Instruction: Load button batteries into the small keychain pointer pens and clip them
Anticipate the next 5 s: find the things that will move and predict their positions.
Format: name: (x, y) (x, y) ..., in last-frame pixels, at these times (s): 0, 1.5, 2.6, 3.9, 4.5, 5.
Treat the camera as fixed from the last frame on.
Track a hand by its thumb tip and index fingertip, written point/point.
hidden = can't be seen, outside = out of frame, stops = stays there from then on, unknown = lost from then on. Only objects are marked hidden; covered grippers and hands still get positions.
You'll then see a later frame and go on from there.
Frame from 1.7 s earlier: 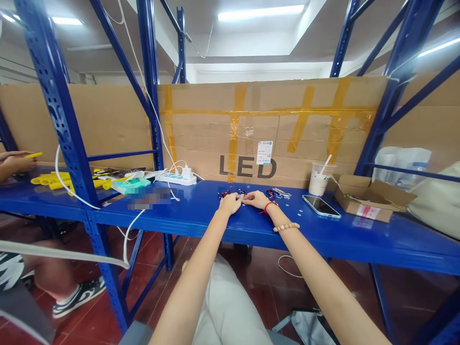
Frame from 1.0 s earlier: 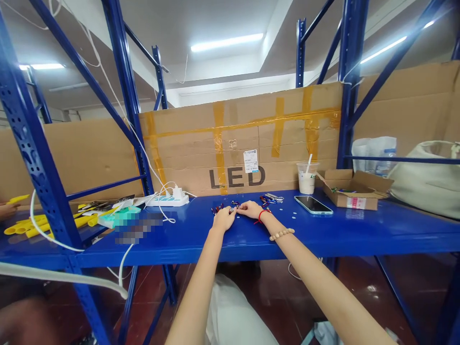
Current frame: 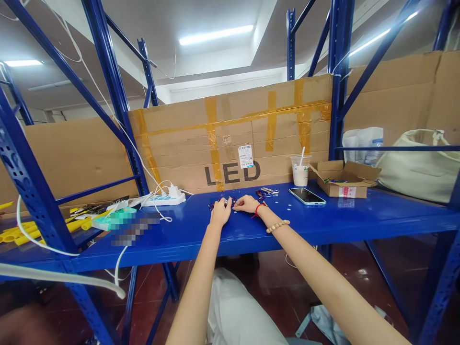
small keychain pointer pen: (231, 203) (223, 202) (216, 200) (228, 204) stops
left hand: (230, 198)/(229, 206) (226, 199)/(226, 205) (216, 192)/(219, 201) (235, 199)/(231, 213) stops
right hand: (233, 209)/(234, 209) (239, 186)/(237, 187) (252, 192)/(249, 189) (239, 191)/(240, 189) (239, 198)/(236, 193) (235, 201)/(234, 199)

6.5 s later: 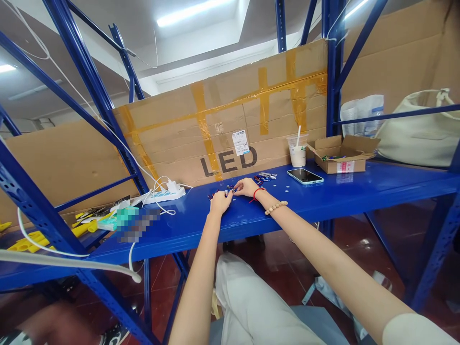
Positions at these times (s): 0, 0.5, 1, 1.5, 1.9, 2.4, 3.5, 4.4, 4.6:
left hand: (231, 190)/(231, 201) (232, 187)/(229, 200) (232, 190)/(231, 201) (233, 189)/(230, 196) (234, 189)/(230, 197) (233, 189)/(230, 192) stops
right hand: (234, 194)/(234, 190) (231, 189)/(232, 189) (227, 186)/(226, 186) (233, 195)/(232, 192) stops

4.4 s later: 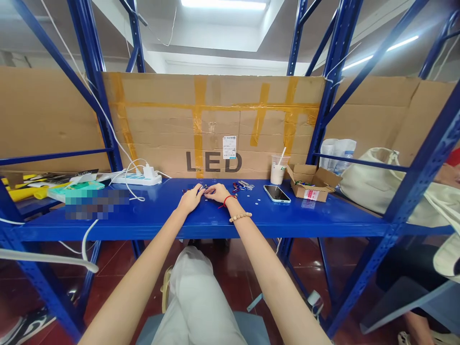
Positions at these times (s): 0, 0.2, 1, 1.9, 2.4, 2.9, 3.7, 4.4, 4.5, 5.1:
right hand: (205, 196)/(204, 193) (206, 196)/(205, 194) (202, 186)/(200, 183) (203, 187)/(203, 186) (202, 191)/(203, 189) (203, 190)/(203, 189) (203, 185)/(204, 187) (202, 184)/(207, 193) (201, 184)/(207, 194) (202, 182)/(204, 188)

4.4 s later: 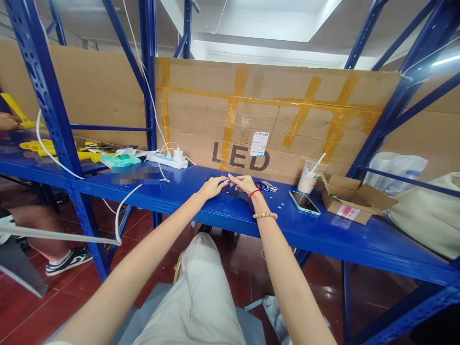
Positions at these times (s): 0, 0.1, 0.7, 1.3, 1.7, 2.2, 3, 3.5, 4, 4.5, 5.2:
small keychain pointer pen: (227, 180) (227, 180) (226, 176) (226, 180) (226, 180) (225, 181) (227, 180) (218, 177) (205, 174) (198, 170) (203, 171)
left hand: (228, 181)/(231, 180) (228, 182)/(231, 180) (225, 176)/(228, 177) (226, 180)/(230, 180) (226, 181)/(230, 180) (226, 181)/(229, 183) (225, 182)/(230, 180) (221, 176)/(223, 177) (208, 170)/(208, 171) (199, 166)/(202, 167) (206, 166)/(209, 169)
right hand: (227, 175)/(230, 185) (226, 174)/(230, 186) (228, 173)/(227, 179) (226, 180)/(228, 182) (225, 179)/(227, 184) (227, 180)/(228, 181) (227, 177)/(229, 183) (238, 174)/(239, 177) (247, 174)/(247, 174) (259, 176)/(258, 173) (251, 183)/(254, 184)

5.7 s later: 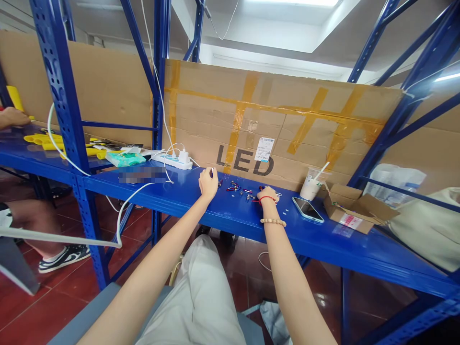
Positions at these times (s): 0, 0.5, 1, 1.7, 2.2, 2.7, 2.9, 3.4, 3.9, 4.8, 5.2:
small keychain pointer pen: (211, 173) (227, 185) (227, 187) (227, 181) (227, 180) (230, 180) (231, 180) (232, 180) (233, 185) (233, 185) (232, 181)
left hand: (213, 169)/(216, 172) (230, 181)/(230, 184) (234, 188)/(234, 190) (232, 182)/(227, 185) (231, 184)/(228, 183) unknown
right hand: (260, 190)/(261, 189) (248, 185)/(247, 179) (240, 182)/(238, 176) (235, 185)/(233, 175) (231, 187)/(229, 181) (239, 174)/(238, 172) (234, 180)/(233, 179) (233, 180)/(232, 179) (232, 185)/(234, 187) (234, 183)/(235, 187) (234, 182)/(234, 181)

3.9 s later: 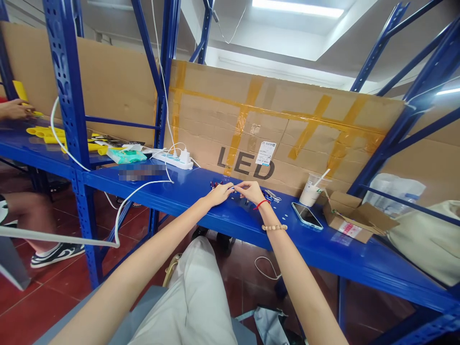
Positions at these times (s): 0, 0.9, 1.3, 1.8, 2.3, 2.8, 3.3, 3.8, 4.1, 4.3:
left hand: (234, 188)/(235, 191) (233, 188)/(238, 186) (232, 184)/(235, 186) (232, 191)/(237, 190) (232, 185)/(237, 185) (234, 184)/(239, 182) (230, 183)/(235, 179) (236, 188)/(238, 189) stops
right hand: (232, 186)/(235, 189) (234, 184)/(235, 189) (235, 184)/(234, 183) (234, 187)/(235, 190) (233, 180)/(233, 182) (234, 180)/(234, 183) (236, 177)/(234, 181) (235, 184)/(234, 184) (234, 187)/(236, 189) (231, 189)/(235, 191)

